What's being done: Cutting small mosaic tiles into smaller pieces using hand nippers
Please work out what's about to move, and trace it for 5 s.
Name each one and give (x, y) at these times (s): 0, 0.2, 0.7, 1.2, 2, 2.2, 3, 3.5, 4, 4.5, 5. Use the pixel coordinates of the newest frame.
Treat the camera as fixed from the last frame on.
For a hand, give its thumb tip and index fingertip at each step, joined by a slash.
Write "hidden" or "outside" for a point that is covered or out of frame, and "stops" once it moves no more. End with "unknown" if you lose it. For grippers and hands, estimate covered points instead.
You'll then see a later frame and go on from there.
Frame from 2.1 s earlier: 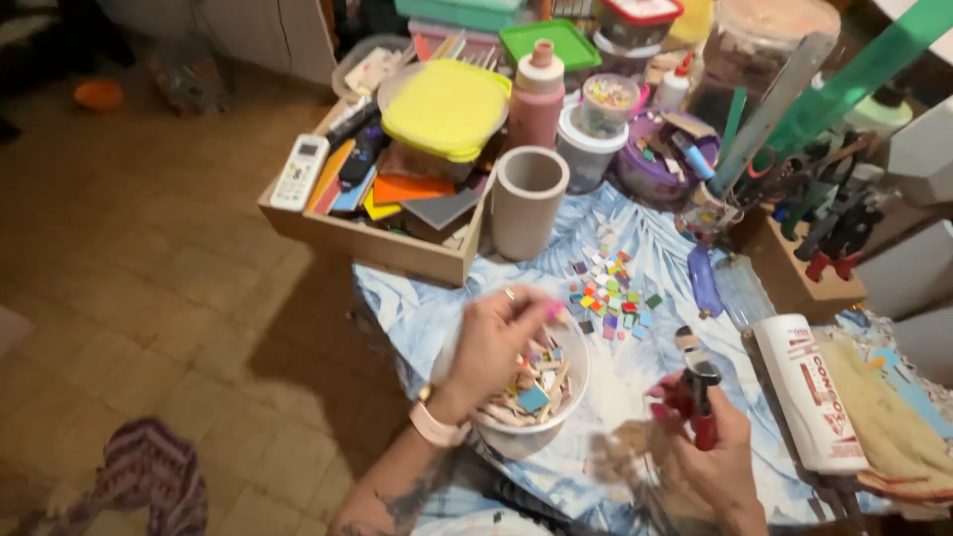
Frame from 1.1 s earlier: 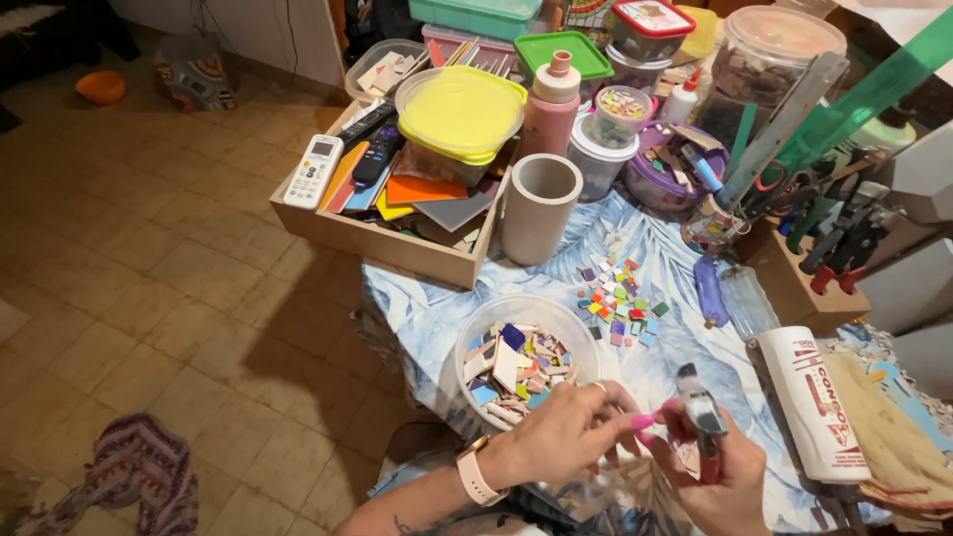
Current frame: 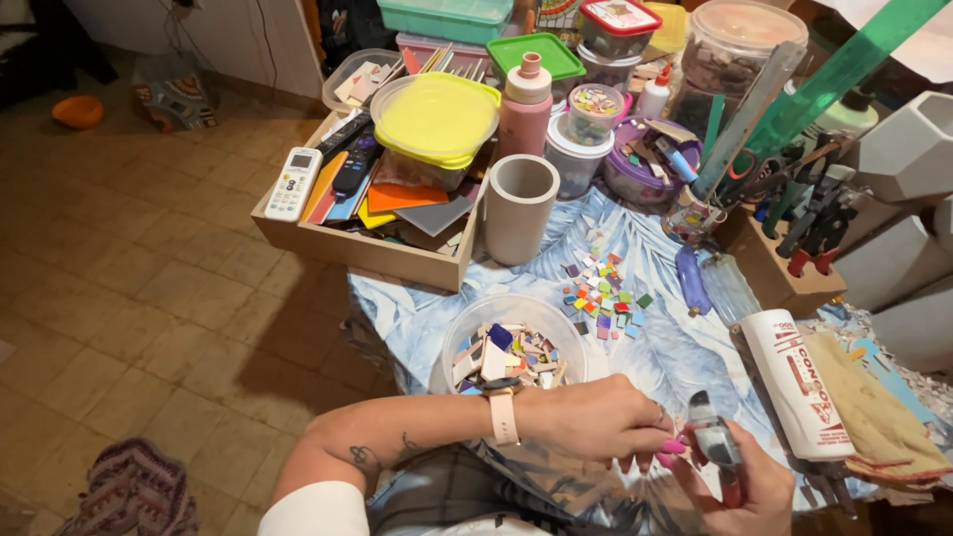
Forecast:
red-handled tile nippers: (718, 447) (743, 445) (757, 430) (732, 451) (736, 450) (732, 437) (717, 402) (717, 403) (716, 404) (713, 409) (716, 415)
small pale yellow mosaic tile: (686, 454) (695, 449) hidden hidden hidden hidden (677, 366) (677, 368) (675, 371) (673, 373) (676, 379)
left hand: (679, 446)/(644, 467) (688, 445)/(661, 466) (683, 372)/(661, 402) (682, 402)/(648, 407) (683, 398)/(646, 407) (687, 381)/(651, 411) (666, 360)/(648, 376) (668, 360)/(645, 378) (662, 362)/(641, 378) (671, 369)/(626, 384) (676, 376)/(631, 391)
right hand: (672, 459)/(695, 427) (685, 455)/(714, 420) (762, 469)/(760, 421) (755, 494)/(740, 438) (755, 496)/(744, 439) (751, 478)/(742, 434) (743, 440)/(725, 390) (737, 435)/(723, 392) (735, 436)/(721, 398) (728, 436)/(716, 400) (739, 443)/(720, 418)

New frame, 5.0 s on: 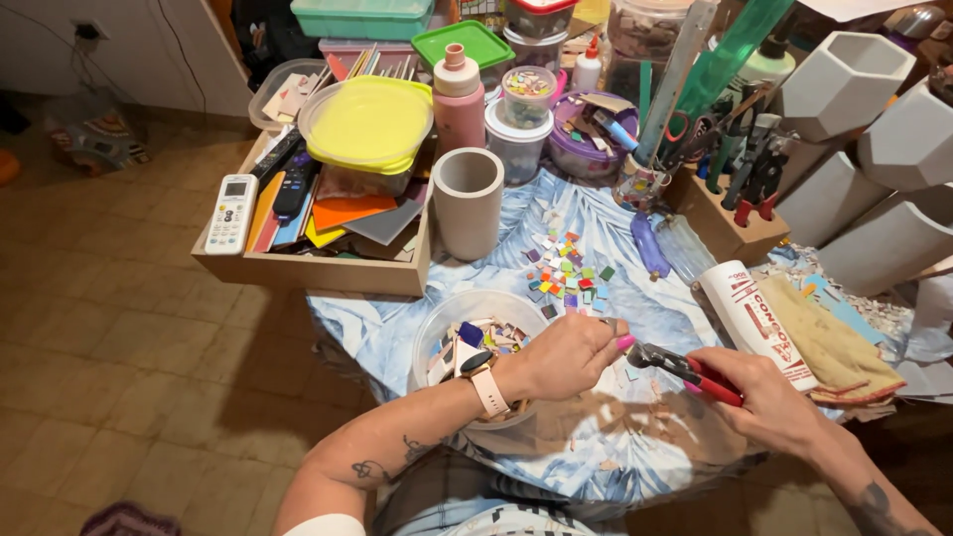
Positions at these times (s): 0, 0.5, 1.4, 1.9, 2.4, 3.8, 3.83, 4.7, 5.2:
red-handled tile nippers: (681, 369) (715, 347) (712, 340) (710, 342) (678, 353) (647, 357) (644, 356) (671, 340) (664, 342)
small pale yellow mosaic tile: (633, 344) (556, 251) (549, 231) hidden hidden (626, 321) (624, 319) hidden hidden
left hand: (632, 341)/(594, 363) (569, 260)/(566, 281) (557, 245)/(568, 245) (601, 288)/(594, 319) (629, 366)/(634, 374) (625, 329)/(603, 366) (625, 328)/(601, 366) (617, 314)/(604, 353) (617, 314)/(600, 354)
right hand: (705, 392)/(685, 372) (694, 376)/(689, 352) (690, 370)/(688, 342) (690, 374)/(687, 348) (629, 377)/(639, 355) (623, 383)/(622, 365) (622, 382)/(620, 364) (632, 370)/(657, 359) (629, 373)/(658, 369)

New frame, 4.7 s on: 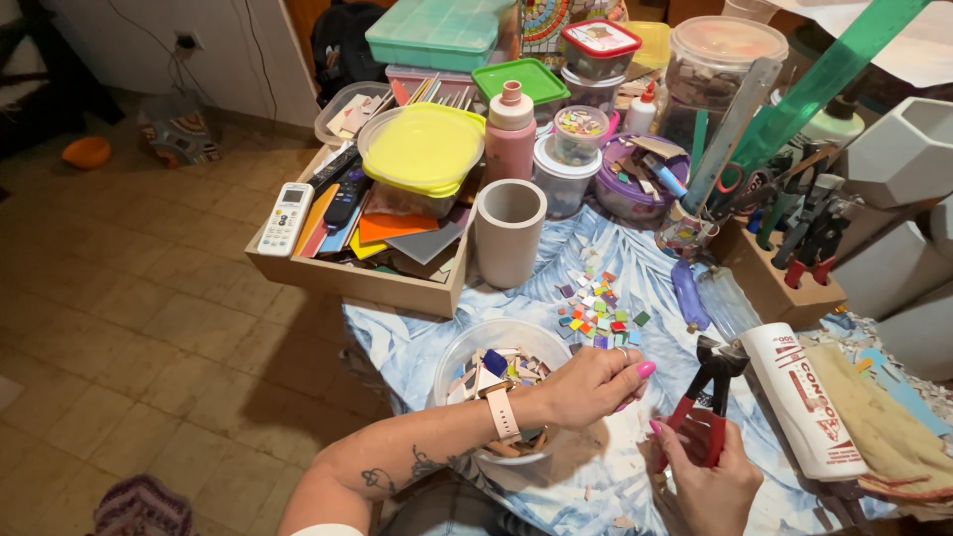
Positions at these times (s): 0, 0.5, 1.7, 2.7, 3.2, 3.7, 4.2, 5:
red-handled tile nippers: (706, 399) (698, 400) (695, 401) (696, 402) (746, 415) (697, 384) (697, 396) (695, 379)
left hand: (651, 366)/(633, 403) (650, 364)/(629, 403) (651, 366)/(630, 402) (649, 366)/(630, 402) (639, 347)/(636, 381) (644, 355)/(620, 388) (645, 366)/(609, 382) (636, 347)/(627, 378)
right hand: (660, 425)/(689, 417) (657, 427)/(689, 427) (656, 429)/(690, 433) (657, 429)/(687, 444) (720, 435)/(737, 456) (730, 417)/(713, 383) (717, 426)/(709, 394) (726, 403)/(711, 381)

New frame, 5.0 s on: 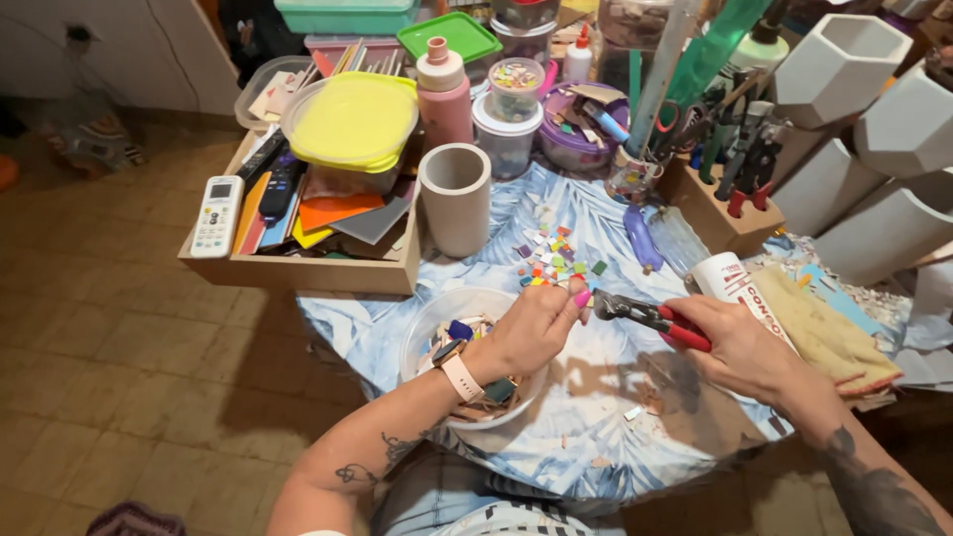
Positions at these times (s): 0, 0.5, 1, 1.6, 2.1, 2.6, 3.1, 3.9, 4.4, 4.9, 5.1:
red-handled tile nippers: (648, 317) (647, 322) (648, 324) (646, 323) (660, 320) (672, 314) (678, 317) (673, 331) (683, 328) (674, 317) (651, 310)
small pale yellow mosaic tile: (590, 299) (598, 307) (598, 307) (595, 304) (557, 265) (520, 227) (551, 240) hidden hidden hidden hidden
left hand: (585, 294)/(581, 327) (588, 306)/(572, 328) (585, 304)/(576, 326) (584, 303)/(573, 320) (583, 276)/(580, 324) (513, 229)/(536, 221) (556, 244)/(573, 249) (619, 328)/(599, 352) (623, 342)/(591, 360) (600, 302)/(582, 346) (576, 278)/(569, 316)
right hand: (678, 335)/(663, 316) (671, 344)/(657, 311) (678, 349)/(660, 321) (679, 351)/(652, 313) (672, 357)/(659, 330) (660, 341)/(650, 340) (636, 348)/(643, 354) (624, 352)/(635, 333) (615, 361)/(635, 335) (641, 343)/(650, 326) (658, 329)/(657, 311)

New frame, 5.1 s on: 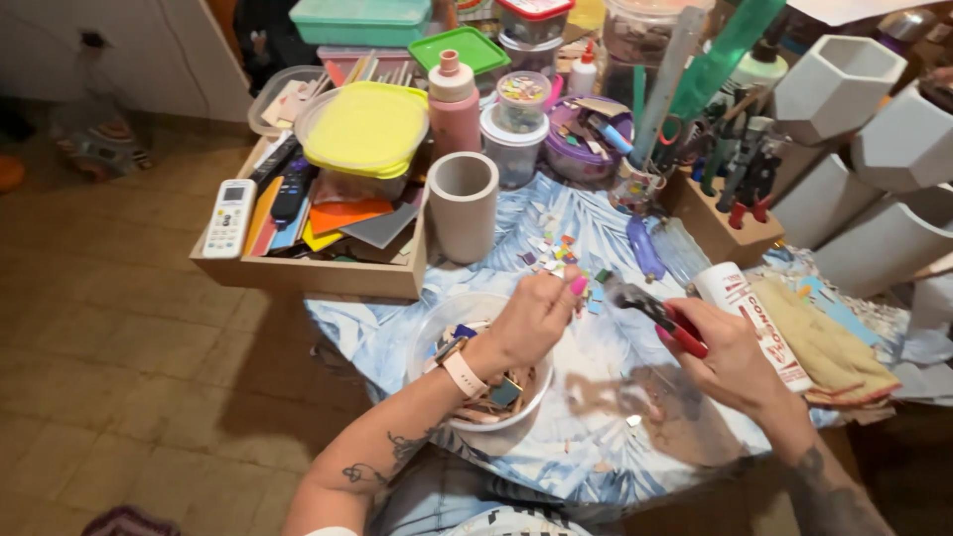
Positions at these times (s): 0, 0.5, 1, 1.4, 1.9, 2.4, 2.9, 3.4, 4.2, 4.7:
red-handled tile nippers: (655, 314) (645, 316) (650, 313) (646, 312) (645, 313) (644, 316) (644, 320) (645, 321) (705, 343) (830, 443)
left hand: (583, 280)/(575, 318) (588, 291)/(572, 320) (591, 288)/(576, 314) (589, 287)/(578, 314) (588, 291)/(580, 309) (589, 290)/(581, 312) (588, 293)/(580, 315) (588, 295)/(579, 317) (580, 264)/(553, 256) (664, 448)/(623, 365)
right hand: (662, 332)/(661, 315) (667, 338)/(652, 307) (671, 336)/(656, 305) (677, 344)/(657, 308) (680, 342)/(654, 305) (669, 346)/(648, 313) (675, 353)/(652, 322) (666, 347)/(648, 318) (685, 362)/(671, 349) (792, 440)/(766, 412)

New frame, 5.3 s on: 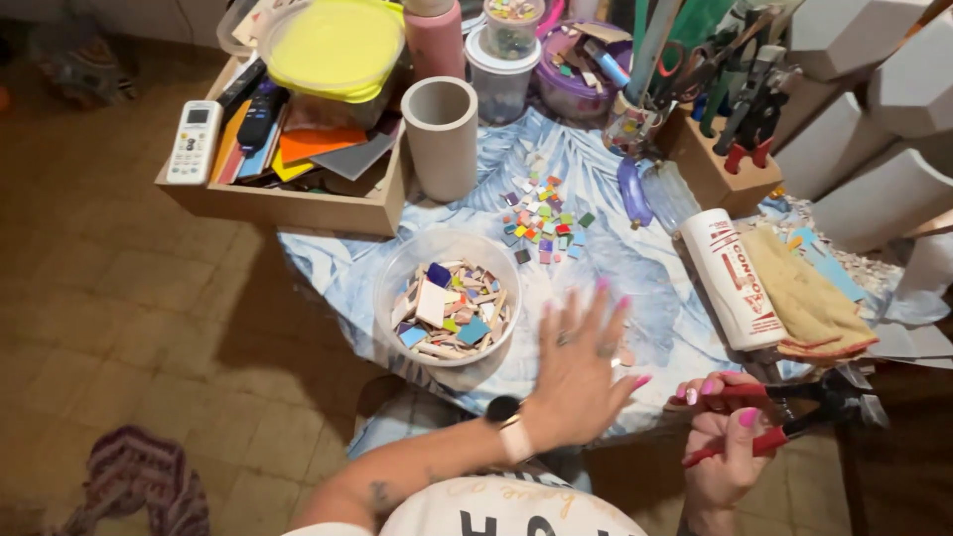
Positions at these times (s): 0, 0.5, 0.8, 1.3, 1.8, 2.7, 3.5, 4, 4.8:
red-handled tile nippers: (786, 412) (768, 409) (679, 360) (641, 343) stops
small whitish tile offcut: (516, 304) (444, 258) (400, 230) hidden hidden hidden hidden hidden hidden
left hand: (647, 376)/(628, 299) (653, 353)/(647, 308) (455, 268)/(474, 260) (495, 309)/(484, 300) (450, 300)/(460, 292) (449, 269)/(436, 262) (434, 283)/(436, 278) (464, 327)/(448, 320) (460, 276)/(460, 252)
right hand: (748, 413)/(726, 380) (731, 411)/(714, 375) (637, 368)/(627, 345) (597, 360)/(589, 339) (596, 360)/(590, 340) (590, 358)/(588, 343) stops

